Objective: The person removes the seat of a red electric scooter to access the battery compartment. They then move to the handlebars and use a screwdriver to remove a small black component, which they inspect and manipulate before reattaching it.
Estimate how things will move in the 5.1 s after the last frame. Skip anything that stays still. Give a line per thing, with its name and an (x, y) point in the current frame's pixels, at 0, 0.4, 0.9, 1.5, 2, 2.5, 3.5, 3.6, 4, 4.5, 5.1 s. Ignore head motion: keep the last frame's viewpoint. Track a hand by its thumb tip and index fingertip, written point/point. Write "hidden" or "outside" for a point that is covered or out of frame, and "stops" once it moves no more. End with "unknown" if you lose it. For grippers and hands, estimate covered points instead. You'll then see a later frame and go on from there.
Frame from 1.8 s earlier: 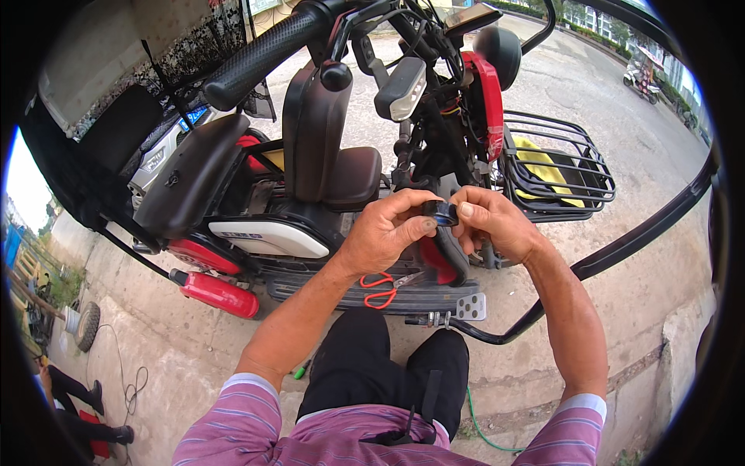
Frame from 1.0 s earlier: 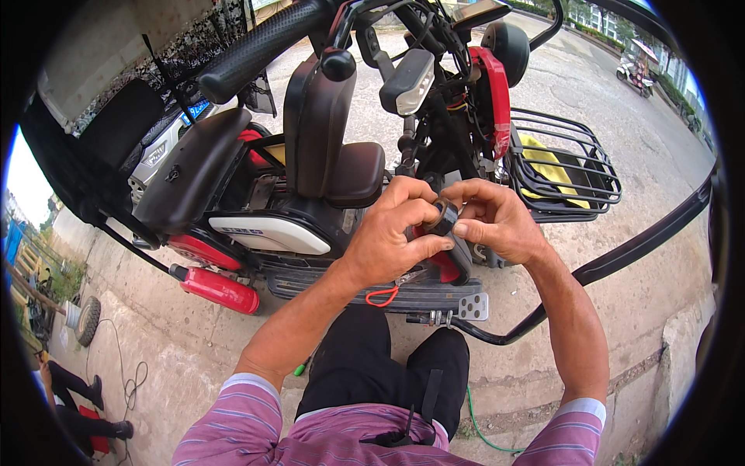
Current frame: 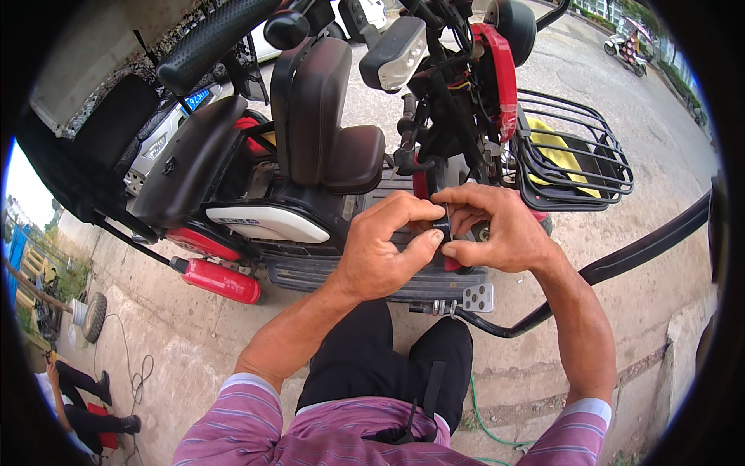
roll of black electrical tape: (443, 225) (447, 219) (441, 224) (442, 236) (442, 242) (457, 240) (455, 246) (454, 246) (440, 234) (443, 226) (444, 234)
left hand: (431, 235)/(437, 212) (437, 233)/(431, 204) (429, 245)/(424, 212) (425, 253)/(429, 229) (433, 269)/(425, 249) (458, 268)/(466, 211) (453, 272)/(455, 212) (452, 273)/(454, 213) (436, 264)/(442, 202) (437, 254)/(451, 230) (440, 269)/(430, 230)
right hand: (452, 247)/(442, 202) (449, 247)/(444, 196) (450, 237)/(445, 215) (447, 252)/(443, 225) (452, 250)/(441, 227) (463, 238)/(443, 224) (465, 238)/(442, 193) (464, 237)/(442, 191) (447, 263)/(433, 219) (448, 265)/(436, 207) (448, 271)/(430, 204)

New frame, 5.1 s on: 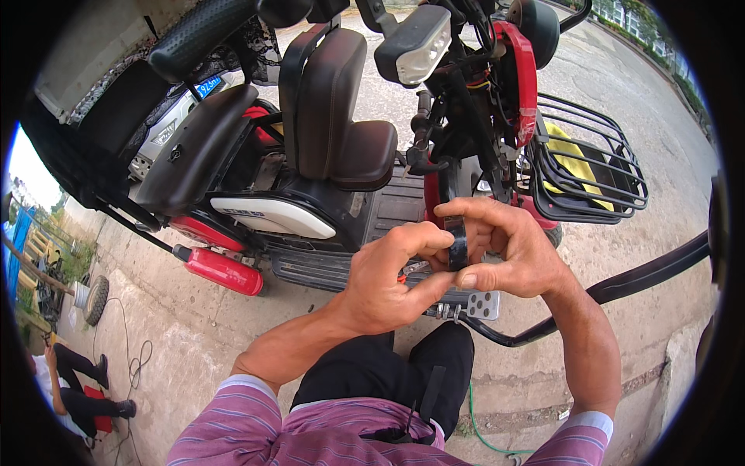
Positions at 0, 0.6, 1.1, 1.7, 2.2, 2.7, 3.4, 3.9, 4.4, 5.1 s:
roll of black electrical tape: (456, 242) (453, 240) (456, 242) (457, 244) (456, 249) (443, 266) (444, 249) (453, 236) (452, 235) (459, 228)
left hand: (449, 278)/(442, 238) (439, 270)/(440, 266) (450, 272)/(431, 218) (451, 276)/(449, 254) (451, 275)/(443, 256) (431, 285)/(411, 273) (432, 271)/(430, 251) (446, 269)/(440, 248) (446, 264)/(441, 249) (450, 258)/(444, 240)
right hand: (458, 282)/(443, 209) (453, 279)/(446, 211) (457, 274)/(444, 210) (462, 262)/(447, 219) (459, 261)/(452, 222) (459, 283)/(454, 253) (451, 289)/(460, 256) (459, 260)/(465, 237) (457, 258)/(465, 233) (459, 252)/(471, 229)

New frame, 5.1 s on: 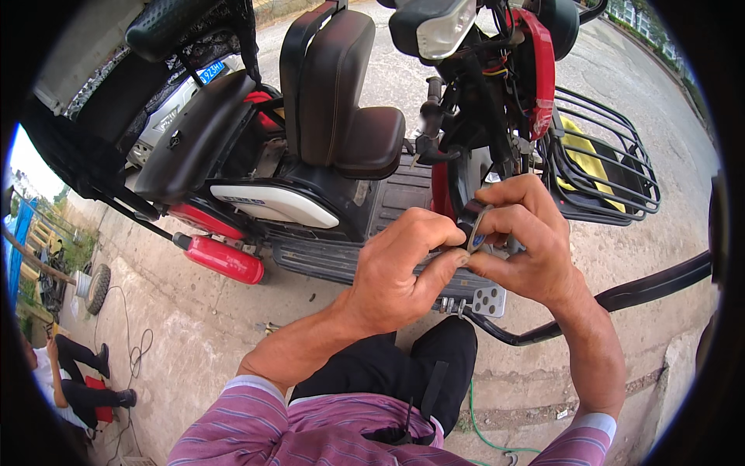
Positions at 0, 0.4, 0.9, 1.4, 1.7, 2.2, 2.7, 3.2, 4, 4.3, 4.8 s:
roll of black electrical tape: (471, 225) (476, 221) (486, 215) (476, 220) (473, 236) (464, 255) (455, 276) (442, 283) (442, 290) (433, 275) (442, 265)
left hand: (461, 257)/(456, 238) (461, 251)/(455, 234) (468, 248)/(465, 225) (463, 255)/(460, 239) (448, 244)/(472, 204) (453, 274)/(475, 239) (448, 292)/(467, 259) (437, 298)/(456, 268) (438, 305)/(452, 272) (427, 290)/(442, 254) (426, 276)/(436, 244)
right hand: (470, 250)/(484, 226) (473, 246)/(487, 220) (481, 238)/(500, 218) (470, 252)/(484, 215) (484, 263)/(472, 226) (488, 274)/(470, 270) (481, 284)/(474, 283) (474, 286)/(457, 290) (475, 291)/(455, 294) (460, 293)/(439, 282) (462, 284)/(449, 282)

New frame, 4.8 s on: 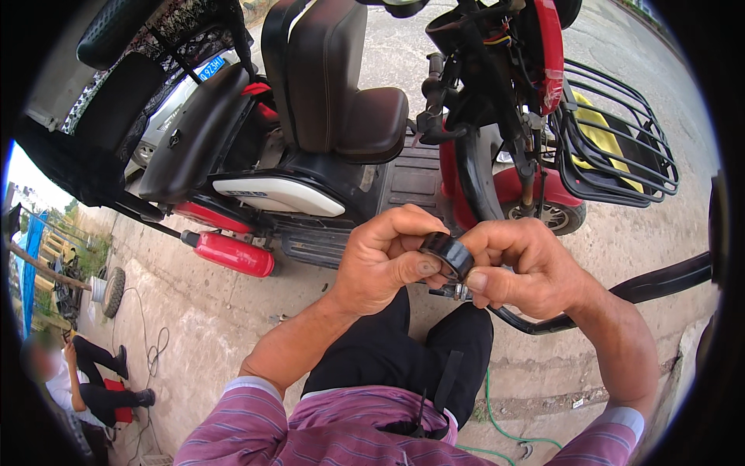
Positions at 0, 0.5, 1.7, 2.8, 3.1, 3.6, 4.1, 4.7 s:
roll of black electrical tape: (447, 256) (432, 272) (378, 326) (392, 340) (395, 340) (398, 335) (394, 319) (406, 284)
left hand: (430, 269)/(440, 232) (426, 287)/(435, 247) (363, 333)/(368, 307) (376, 346)/(388, 320) (380, 347)/(390, 322) (377, 340)/(386, 315) (377, 329)/(382, 308) (385, 303)/(395, 292)
right hand: (470, 277)/(455, 274) (455, 284)/(448, 278) (415, 344)/(400, 345) (428, 350)/(410, 355) (429, 351)/(415, 349) (432, 342)/(406, 339) (431, 330)/(416, 315) (434, 287)/(438, 287)

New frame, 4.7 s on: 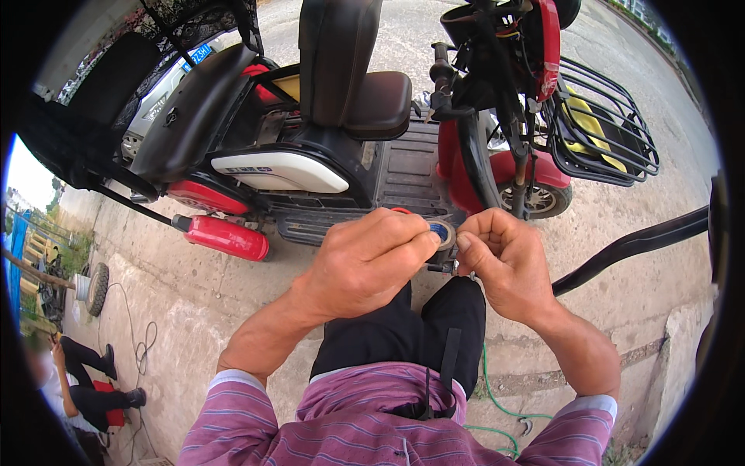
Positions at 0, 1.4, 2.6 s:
roll of black electrical tape: (436, 238) (427, 221) (507, 160)
left hand: (414, 259)/(434, 240) (414, 236)/(417, 215) (504, 177)/(498, 152)
right hand: (461, 240)/(462, 241) (454, 221)/(459, 218) (511, 137)/(515, 144)

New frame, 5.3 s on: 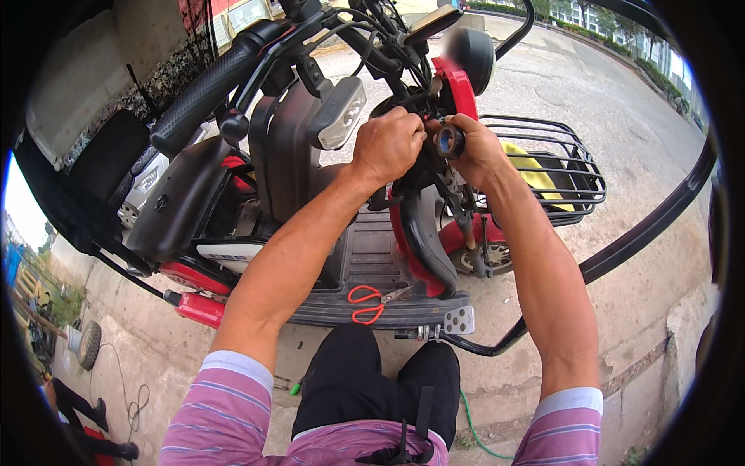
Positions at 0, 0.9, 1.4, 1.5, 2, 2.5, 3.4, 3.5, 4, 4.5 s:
roll of black electrical tape: (449, 141) (439, 151) (436, 147) (435, 149) (436, 150) (436, 153) (434, 159) (433, 155) (413, 126) (412, 121)
left hand: (421, 135)/(416, 133) (422, 133)/(418, 128) (420, 134)/(417, 130) (420, 134)/(416, 130) (422, 132)/(414, 122) (420, 132)/(418, 131) (435, 178)/(427, 142) (439, 182)/(423, 147) (421, 133)/(419, 122) (419, 126)/(418, 120)
right hand: (446, 117)/(437, 121) (434, 129)/(435, 136) (427, 124)/(427, 129) (427, 127)/(426, 132) (429, 129)/(426, 133) (427, 132)/(426, 136) (432, 132)/(435, 142) (433, 133)/(434, 142) (434, 132)/(425, 139) (433, 130)/(431, 137)

